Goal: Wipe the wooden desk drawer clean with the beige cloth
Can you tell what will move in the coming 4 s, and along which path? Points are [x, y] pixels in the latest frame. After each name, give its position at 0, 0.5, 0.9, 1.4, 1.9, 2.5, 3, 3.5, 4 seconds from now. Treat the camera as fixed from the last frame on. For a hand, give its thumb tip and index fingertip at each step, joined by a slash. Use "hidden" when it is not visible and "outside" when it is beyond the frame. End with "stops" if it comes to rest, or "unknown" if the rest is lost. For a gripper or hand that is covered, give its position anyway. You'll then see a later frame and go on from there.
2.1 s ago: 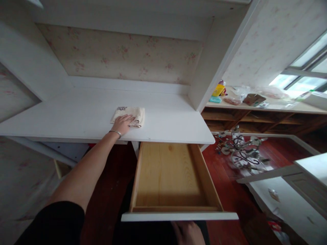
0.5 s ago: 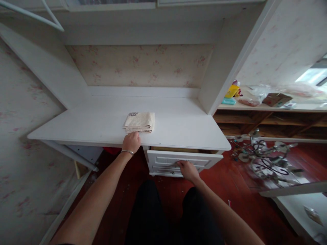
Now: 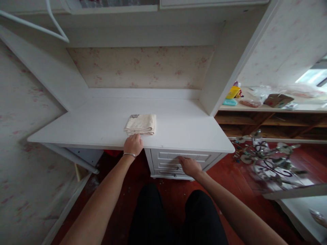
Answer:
right hand: [181, 160]/[179, 160] [221, 129]/[222, 129] [215, 132]/[218, 132] stops

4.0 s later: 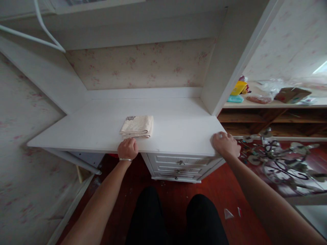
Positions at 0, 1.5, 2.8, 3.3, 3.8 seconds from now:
wooden drawer with white front: [180, 161] [180, 161] [180, 161] [180, 161] [186, 169]
left hand: [135, 142]/[135, 144] [134, 143]/[135, 143] [138, 145]/[140, 145] [185, 171]/[185, 164] [187, 194]/[189, 184]

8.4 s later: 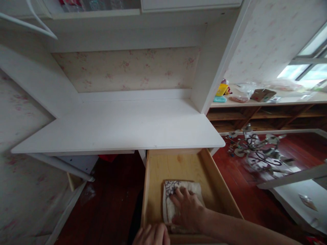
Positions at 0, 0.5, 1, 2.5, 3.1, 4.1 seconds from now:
beige cloth: [182, 201] [164, 168] [189, 168] [165, 174] [192, 168] [166, 201]
right hand: [172, 222]/[170, 196] [153, 174]/[155, 162] [183, 173]/[183, 161] [157, 183]/[155, 170] [190, 175]/[187, 163] [167, 229]/[158, 207]

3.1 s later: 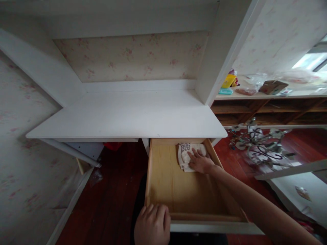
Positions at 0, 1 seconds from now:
beige cloth: [193, 157] [167, 183]
right hand: [190, 163]/[188, 152] [168, 206]/[159, 188]

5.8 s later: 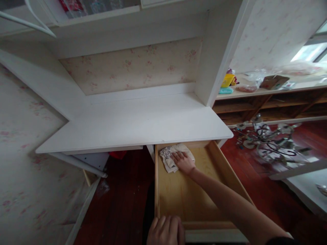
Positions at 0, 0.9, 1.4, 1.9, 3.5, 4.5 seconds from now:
beige cloth: [176, 157] [218, 198] hidden hidden [180, 157] [211, 191]
right hand: [177, 161]/[171, 157] [224, 202]/[216, 202] unknown

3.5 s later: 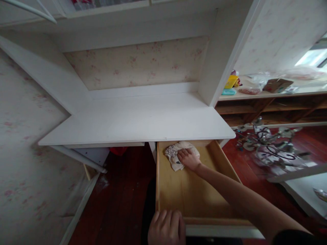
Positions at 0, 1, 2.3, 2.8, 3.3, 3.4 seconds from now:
beige cloth: [181, 154] [212, 189] [156, 180] [154, 154] [158, 215] [161, 217]
left hand: [178, 214]/[179, 222] [179, 215]/[180, 222] [178, 221]/[181, 229] [179, 222]/[180, 231] [161, 230]/[166, 225] [160, 225]/[165, 221]
right hand: [182, 158]/[178, 156] [215, 189]/[208, 186] [167, 191]/[156, 184] [162, 160]/[152, 154] unknown

